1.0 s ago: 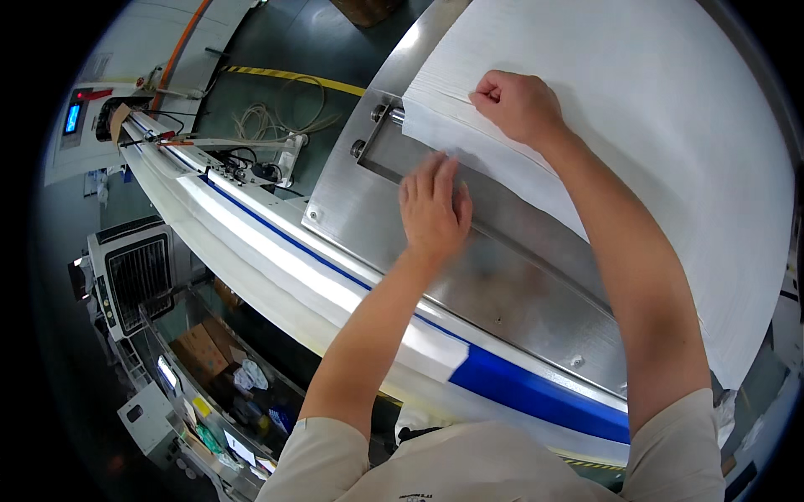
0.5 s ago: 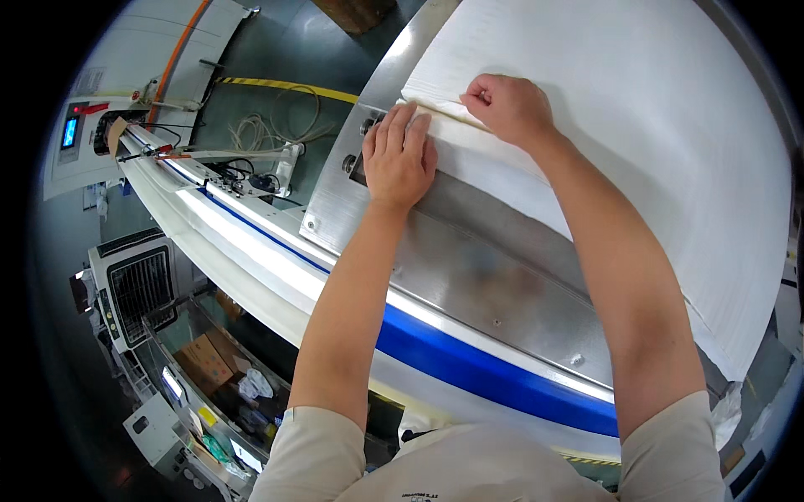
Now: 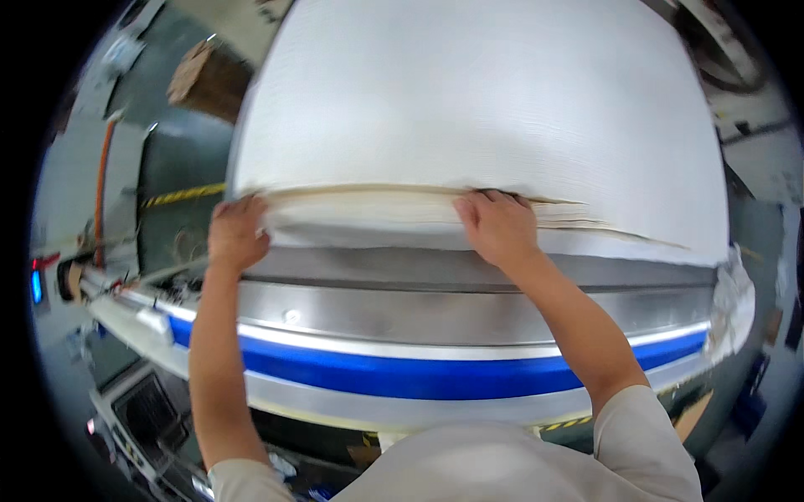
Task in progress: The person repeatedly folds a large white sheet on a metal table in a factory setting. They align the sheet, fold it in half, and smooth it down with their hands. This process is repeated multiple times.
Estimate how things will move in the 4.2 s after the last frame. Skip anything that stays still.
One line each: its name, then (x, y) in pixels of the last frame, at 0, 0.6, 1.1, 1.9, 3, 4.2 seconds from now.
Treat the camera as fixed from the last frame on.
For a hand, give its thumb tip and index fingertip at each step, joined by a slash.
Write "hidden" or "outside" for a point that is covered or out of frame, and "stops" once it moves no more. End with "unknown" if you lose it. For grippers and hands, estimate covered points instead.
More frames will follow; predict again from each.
long folded white sheet: (433, 220) (580, 233) (574, 239) (548, 359) (553, 369) (514, 375)
left hand: (262, 233)/(264, 203) (240, 205)/(247, 198) (241, 205)/(244, 203) (225, 343)/(231, 334) (251, 335)/(243, 316) (337, 370)/(332, 362)
right hand: (466, 203)/(479, 209) (693, 241)/(691, 253) (713, 272)/(711, 269) (718, 340)/(716, 329) (691, 369)/(691, 362) (660, 339)/(661, 339)

